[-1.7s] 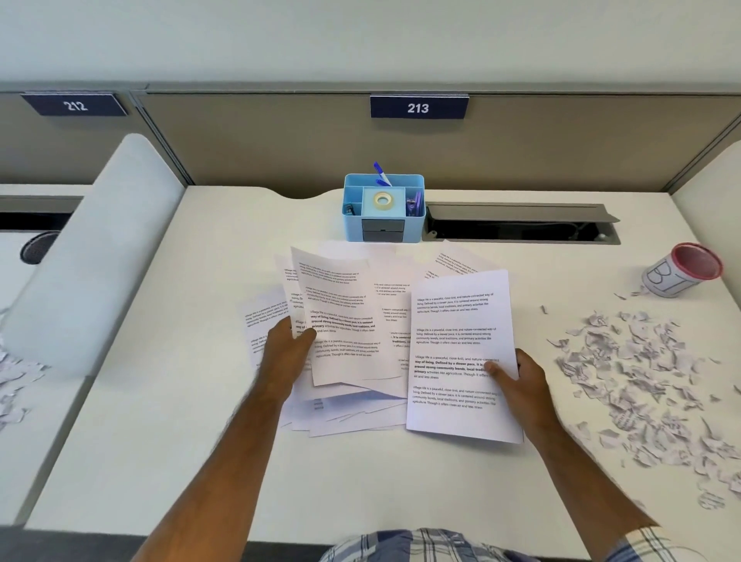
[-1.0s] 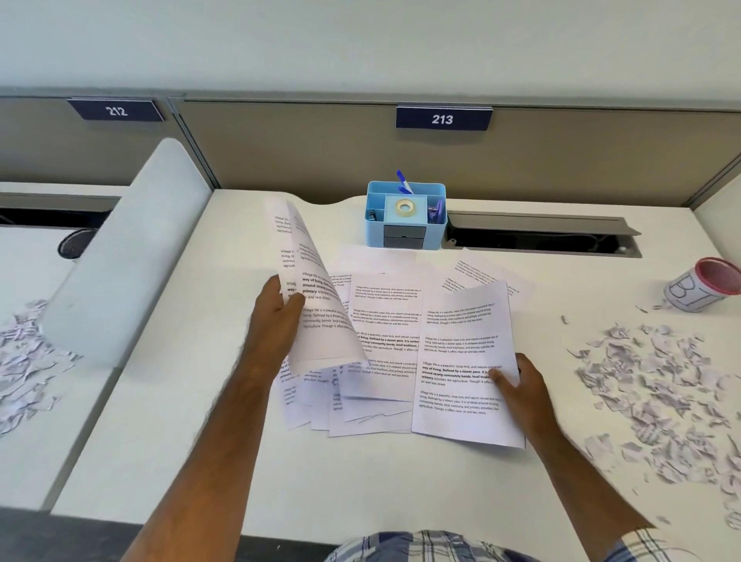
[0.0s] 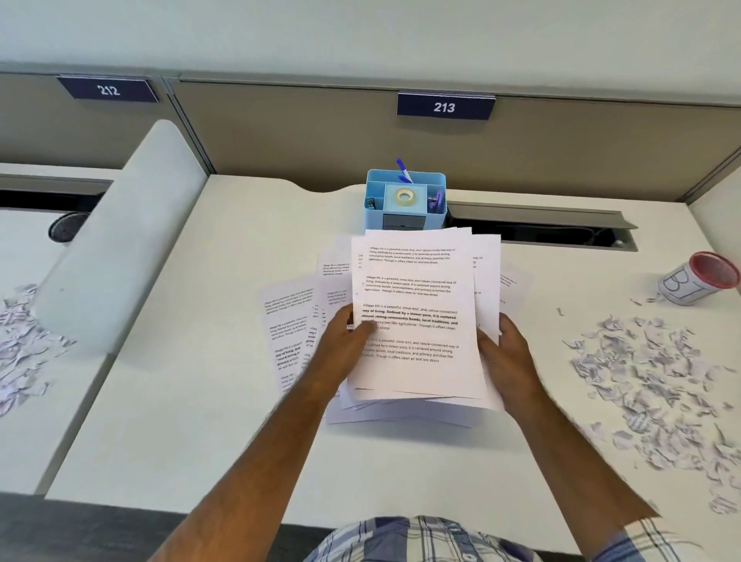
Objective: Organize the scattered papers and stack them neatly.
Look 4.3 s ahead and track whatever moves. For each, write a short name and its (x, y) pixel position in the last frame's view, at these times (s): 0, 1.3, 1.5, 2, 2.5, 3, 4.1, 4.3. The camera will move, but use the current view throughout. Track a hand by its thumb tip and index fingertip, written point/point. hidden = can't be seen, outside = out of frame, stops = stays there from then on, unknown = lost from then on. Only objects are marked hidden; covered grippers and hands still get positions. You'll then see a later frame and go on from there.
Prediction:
stack of printed papers: (486, 315) (450, 320) (449, 321) (450, 323) (476, 342) (480, 345) (501, 334) (495, 334)
printed paper sheet: (390, 295) (390, 295) (390, 295) (390, 295) (404, 313) (411, 316) (473, 326) (474, 323)
left hand: (372, 322)/(371, 306) (409, 319)/(408, 302) (409, 323)/(409, 310) (420, 315)/(416, 307) (383, 338)/(345, 324) (384, 349)/(347, 323) (404, 356)/(387, 337) (414, 369)/(403, 341)
right hand: (471, 324)/(472, 310) (468, 328)/(478, 304) (466, 335)/(474, 313) (475, 345)/(479, 332) (502, 358)/(504, 348) (505, 359)/(508, 350) (495, 348)/(489, 342) (505, 339)/(487, 338)

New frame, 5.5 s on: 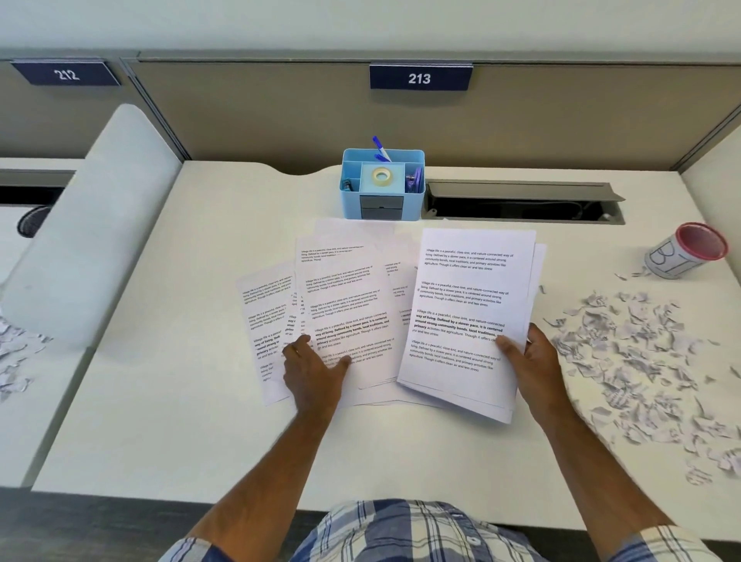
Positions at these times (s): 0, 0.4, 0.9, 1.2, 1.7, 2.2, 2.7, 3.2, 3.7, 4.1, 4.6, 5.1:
stack of printed papers: (468, 322) (461, 323) (469, 322) (468, 324) (446, 357) (491, 305) (439, 308) (426, 325) (445, 319) (453, 315) (482, 323) (503, 322)
printed paper sheet: (345, 311) (348, 316) (361, 315) (351, 298) (403, 292) (421, 311) hidden hidden hidden hidden hidden hidden
printed paper sheet: hidden hidden hidden hidden hidden (354, 293) (354, 293) (354, 293) (354, 293) (354, 293) (354, 293) (374, 312)
left hand: (350, 364)/(311, 346) (350, 362)/(322, 340) (340, 342)/(326, 332) (333, 317)/(323, 303) (375, 300)/(366, 283) (394, 345)/(374, 317) (391, 351)/(379, 327) (392, 328)/(387, 303) (416, 323)/(406, 301) (424, 316)/(418, 303) (389, 321)/(373, 320) (393, 353)/(344, 338)
right hand: (498, 338)/(502, 323) (492, 338)/(496, 323) (500, 336)/(502, 322) (503, 338)/(502, 323) (474, 340)/(477, 324) (493, 317)/(484, 310) (462, 336)/(474, 312) (463, 327)/(472, 313) (469, 330)/(479, 311) (474, 332)/(479, 314) (510, 336)/(513, 318) (526, 338)/(530, 320)

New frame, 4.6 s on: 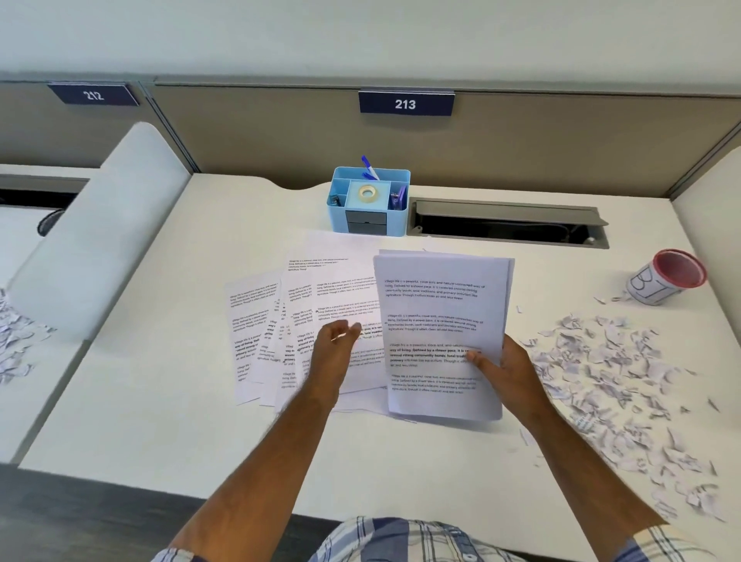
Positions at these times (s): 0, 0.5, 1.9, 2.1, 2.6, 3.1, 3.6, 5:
stack of printed papers: (443, 336) (467, 337) (497, 320) (447, 340) (423, 327) (434, 341) (476, 338) (496, 335)
printed paper sheet: (351, 313) (356, 322) (427, 336) (433, 335) hidden hidden hidden hidden
printed paper sheet: (434, 259) (434, 259) (434, 259) (434, 259) (434, 259) (434, 259) (434, 259) (408, 277)
left hand: (356, 330)/(344, 329) (364, 362)/(319, 345) (404, 367)/(377, 343) (405, 365)/(380, 344) (386, 340)/(384, 321) (399, 344)/(399, 323) (393, 309)/(384, 304) (367, 294)/(362, 290)
right hand: (469, 350)/(474, 333) (488, 354)/(494, 336) (491, 330)/(480, 324) (472, 337)/(477, 324) (460, 344)/(467, 326) (459, 352)/(467, 334) (501, 345)/(510, 332) (519, 339)/(528, 323)

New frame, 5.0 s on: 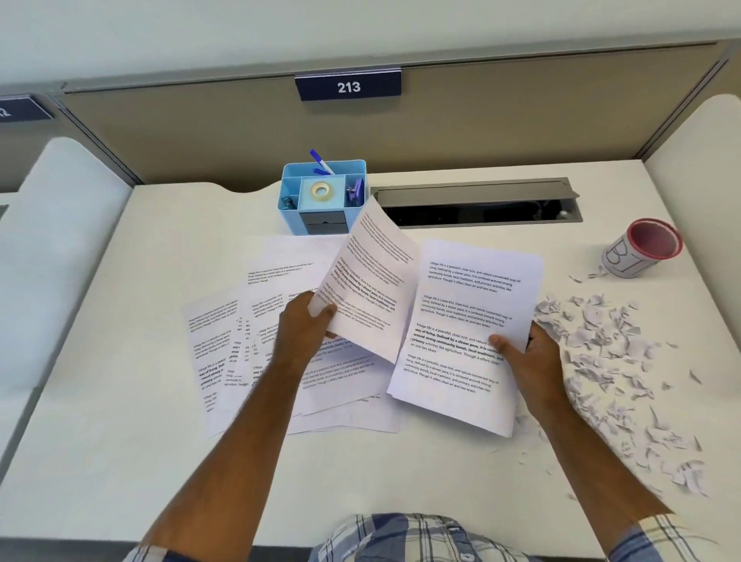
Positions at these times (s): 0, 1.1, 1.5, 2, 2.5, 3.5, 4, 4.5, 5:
stack of printed papers: (468, 336) (402, 351) (415, 354) (433, 361) (443, 364) (426, 349) (414, 346) (338, 356) (347, 344)
printed paper sheet: (370, 282) (289, 425) hidden hidden hidden hidden hidden hidden hidden
printed paper sheet: (338, 369) (338, 369) (324, 330) (330, 331) (337, 328) (340, 333) (344, 347) hidden hidden
left hand: (327, 307)/(322, 302) (359, 390)/(353, 350) (323, 362)/(285, 354) (342, 368)/(296, 350) (332, 371)/(302, 345) (311, 368)/(281, 335) (293, 359)/(294, 343) (312, 371)/(304, 343) (312, 353)/(307, 327)
right hand: (491, 338)/(499, 320) (428, 344)/(440, 322) (442, 352)/(456, 328) (462, 361)/(476, 335) (473, 364)/(485, 338) (425, 353)/(433, 330) (393, 344)/(398, 321) (371, 357)/(383, 334) (372, 351)/(388, 326)

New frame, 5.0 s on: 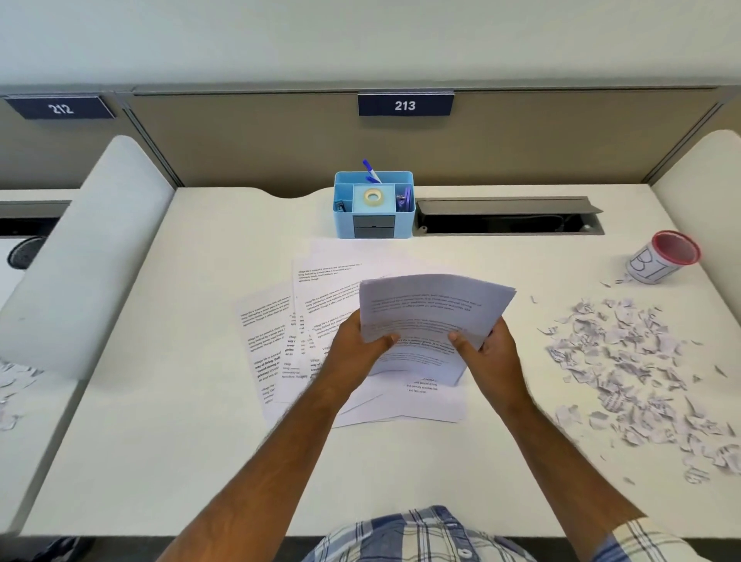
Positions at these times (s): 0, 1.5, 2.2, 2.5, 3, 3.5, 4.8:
stack of printed papers: (428, 327) (458, 330) (469, 325) (478, 324) (487, 322) (473, 324) (413, 343)
printed paper sheets: (333, 307) (333, 307) (359, 329) (363, 322) (350, 316) (354, 301) (391, 337)
left hand: (396, 335)/(389, 311) (357, 346)/(340, 340) (350, 369)/(305, 357) (343, 365)/(328, 360) (312, 350)/(304, 338) (310, 349)/(305, 335) (367, 371)/(362, 347)
right hand: (453, 333)/(465, 311) (478, 354)/(486, 336) (490, 348)/(497, 333) (501, 346)/(508, 328) (507, 344)/(511, 329) (496, 340)/(496, 331) (451, 341)/(440, 334)

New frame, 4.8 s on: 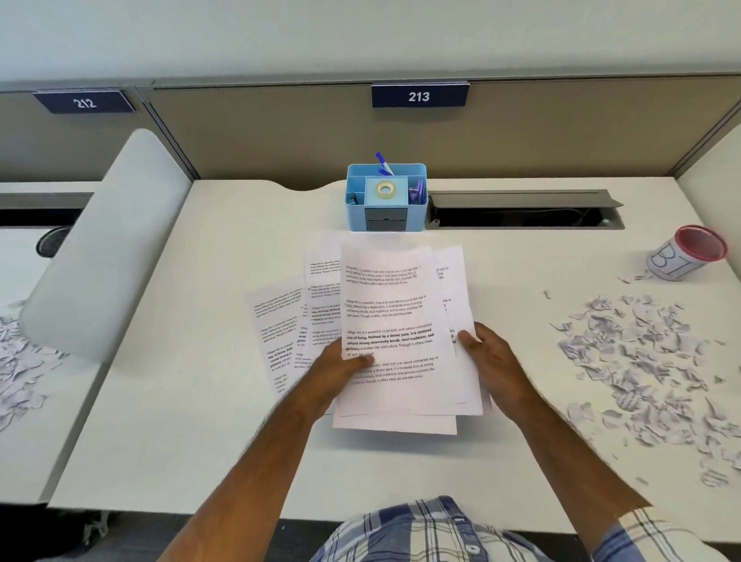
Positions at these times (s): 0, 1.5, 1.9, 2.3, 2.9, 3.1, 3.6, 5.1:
stack of printed papers: (423, 336) (428, 308) (425, 314) (426, 319) (426, 313) stops
left hand: (376, 362)/(372, 339) (385, 312)/(381, 299) (390, 311)/(373, 282) (396, 304)/(373, 278) (391, 296)/(365, 261) (387, 291)/(372, 246) (388, 298)/(370, 266) (369, 261)/(376, 272)
right hand: (460, 335)/(450, 328) (460, 309)/(469, 290) (454, 321)/(471, 296) (460, 316)/(477, 293) (456, 317)/(473, 292) (452, 315)/(471, 290) (450, 312)/(466, 291) (446, 316)/(462, 291)

